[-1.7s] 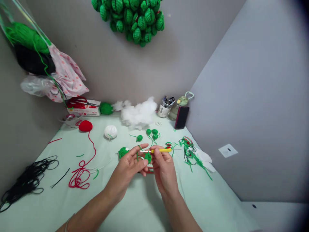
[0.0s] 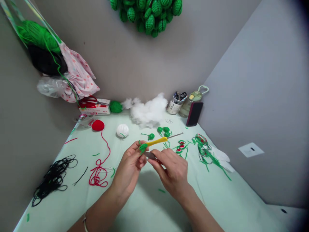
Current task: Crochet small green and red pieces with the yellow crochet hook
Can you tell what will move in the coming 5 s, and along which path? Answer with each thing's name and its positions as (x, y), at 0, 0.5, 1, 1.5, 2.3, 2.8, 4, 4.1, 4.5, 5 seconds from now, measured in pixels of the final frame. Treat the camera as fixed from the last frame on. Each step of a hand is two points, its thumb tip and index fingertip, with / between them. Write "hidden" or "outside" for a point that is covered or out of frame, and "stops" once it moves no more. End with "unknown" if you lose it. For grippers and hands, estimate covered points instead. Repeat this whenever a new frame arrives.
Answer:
yellow crochet hook: (157, 141) (162, 149) (156, 142) (152, 138) (158, 145) (174, 158) (178, 155) (178, 160) (192, 158) (181, 159)
orange thread snips: (154, 158) (154, 172) (151, 169) (163, 160) (153, 189) (157, 209) stops
small green crochet ball: (143, 148) (146, 151) (139, 147) (137, 144) (142, 148) (157, 161) (156, 159) (156, 160) (153, 158) (158, 163)
left hand: (149, 147)/(144, 144) (148, 143)/(147, 146) (145, 145)/(142, 143) (142, 145)/(139, 143) (147, 145)/(145, 145) (157, 153)/(156, 148) (159, 154)/(152, 135) (159, 154)/(152, 135) (157, 152)/(157, 141) (160, 155)/(159, 141)
right hand: (149, 160)/(149, 154) (152, 171)/(151, 153) (155, 172)/(154, 173) (157, 167)/(159, 160) (151, 193)/(151, 175) (168, 157)/(161, 153) (167, 153)/(163, 153) (163, 157)/(159, 154) (173, 155)/(166, 155) (170, 155)/(164, 155)

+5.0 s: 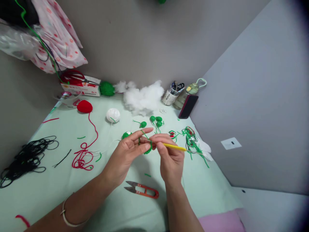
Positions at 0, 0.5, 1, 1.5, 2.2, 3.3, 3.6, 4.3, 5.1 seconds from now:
yellow crochet hook: (172, 146) (184, 147) (177, 144) (157, 167) (176, 146) (179, 151) (176, 150) (168, 162) (186, 146)
small green crochet ball: (148, 149) (142, 147) (143, 150) (146, 155) (147, 154) (144, 153) (144, 154) (143, 156) (143, 157)
left hand: (152, 141)/(152, 127) (149, 140)/(149, 130) (150, 141)/(152, 131) (153, 143)/(153, 131) (153, 142)/(153, 129) (152, 141)/(153, 129) (153, 143)/(150, 126) (155, 143)/(153, 131) (155, 145)/(156, 132)
right hand: (162, 141)/(156, 141) (165, 143)/(158, 142) (166, 141)/(161, 142) (154, 147)/(149, 141) (166, 141)/(160, 142) (164, 143)/(159, 142) (161, 145)/(155, 143) (155, 149)/(149, 144) (172, 142)/(166, 143)

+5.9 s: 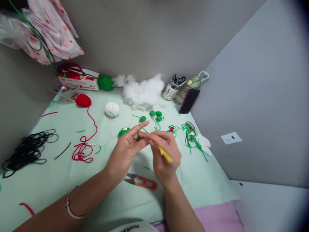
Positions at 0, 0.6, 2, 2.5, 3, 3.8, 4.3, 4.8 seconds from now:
yellow crochet hook: (165, 154) (183, 136) (195, 137) (183, 143) (184, 148) (180, 141) (176, 148) (179, 142)
small green crochet ball: (150, 149) (156, 149) (137, 143) (142, 148) (144, 146) (147, 145) (140, 148) (143, 150)
green yarn ball with white core: (124, 133) (124, 133) (100, 133) stops
left hand: (151, 136)/(149, 121) (158, 145)/(158, 127) (149, 133)/(149, 120) (154, 138)/(152, 134) (154, 139)/(152, 135) (153, 136)/(154, 124) (154, 137)/(149, 121) (151, 135)/(149, 120)
right hand: (156, 140)/(149, 136) (167, 132)/(163, 131) (184, 133)/(176, 135) (168, 137)/(162, 138) (166, 140)/(161, 139) (167, 135)/(162, 134) (157, 141)/(152, 139) (164, 138)/(157, 137)

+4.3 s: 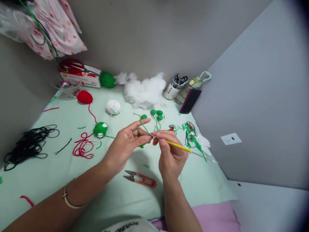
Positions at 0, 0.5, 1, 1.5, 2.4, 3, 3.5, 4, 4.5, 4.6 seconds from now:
yellow crochet hook: (177, 146) (180, 140) (175, 140) (178, 137) (187, 138) (181, 131) (157, 159) (173, 153) (185, 133) (181, 131)
small green crochet ball: (141, 146) (144, 148) (146, 150) (142, 148) (136, 145) (154, 146) (143, 148) (148, 153) (151, 152) (152, 154)
left hand: (155, 135)/(151, 119) (153, 133)/(151, 118) (156, 139)/(155, 122) (156, 140)/(154, 121) (153, 134)/(155, 124) (158, 148)/(158, 127) (153, 135)/(153, 124) (154, 135)/(153, 123) (157, 146)/(159, 131) (157, 150)/(161, 133)
right hand: (159, 139)/(153, 136) (165, 136)/(158, 134) (164, 134)/(159, 133) (165, 132)/(160, 132) (171, 134)/(164, 134) (175, 126)/(170, 127) (153, 142)/(148, 136) (160, 139)/(156, 135) (174, 128)/(170, 129) (177, 126)/(172, 128)

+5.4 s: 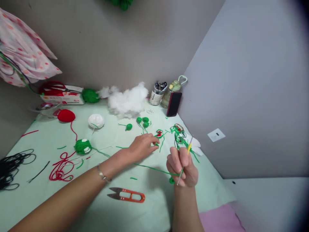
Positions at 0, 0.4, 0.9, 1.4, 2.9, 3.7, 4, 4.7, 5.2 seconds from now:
yellow crochet hook: (188, 152) (186, 149) (173, 148) (165, 146) (151, 146) (145, 160) (135, 171) (144, 161) (151, 144)
small green crochet ball: (171, 180) (171, 177) (161, 176) (151, 179) (131, 159) (125, 163) (120, 165) (128, 162) (132, 159)
small flat green crochet piece: (156, 145) (155, 145) (148, 143) (139, 139) (123, 142) (123, 144) (122, 144) (121, 146) (130, 145)
left hand: (157, 146)/(158, 145) (154, 146)/(156, 147) (153, 147)/(155, 145) (136, 138)/(140, 135) (126, 142)/(125, 140) (127, 144)/(124, 144) (125, 144)/(125, 144) (127, 147)/(125, 147) (130, 151)/(130, 146)
right hand: (186, 159)/(185, 165) (186, 156)/(182, 162) (172, 151)/(168, 156) (164, 147)/(161, 153) (139, 142)/(134, 142) (133, 152)/(123, 147) (129, 155)/(118, 149) (133, 151)/(123, 149) (140, 141)/(136, 141)

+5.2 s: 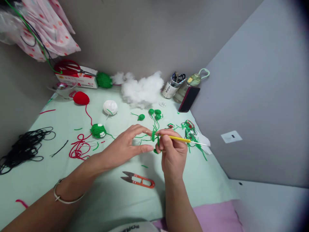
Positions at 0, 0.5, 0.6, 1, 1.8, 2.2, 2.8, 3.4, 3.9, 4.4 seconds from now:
yellow crochet hook: (177, 139) (169, 142) (167, 145) (171, 160) (173, 154) (170, 164) (180, 146) (181, 147) (176, 143) (179, 148)
small green crochet ball: (156, 151) (154, 151) (154, 151) (152, 152) (148, 154) (152, 153) (157, 152) (158, 155) (159, 156) (158, 154)
small flat green crochet piece: (154, 136) (144, 147) (142, 147) (151, 135) (148, 133) (149, 137) (147, 140) (147, 137) (142, 141) (150, 137)
left hand: (152, 142)/(152, 137) (134, 113)/(133, 127) (130, 109)/(130, 124) (145, 137)/(143, 142) (146, 137)/(140, 116) (148, 138)/(143, 118) (145, 139)/(149, 120) (145, 136)/(150, 119) (138, 142)/(152, 125) (151, 140)/(147, 116)
right hand: (164, 133)/(160, 134) (154, 142)/(149, 144) (151, 144)/(145, 145) (155, 146)/(151, 141) (158, 143)/(153, 140) (155, 146)/(151, 141) (166, 141)/(160, 141) stops

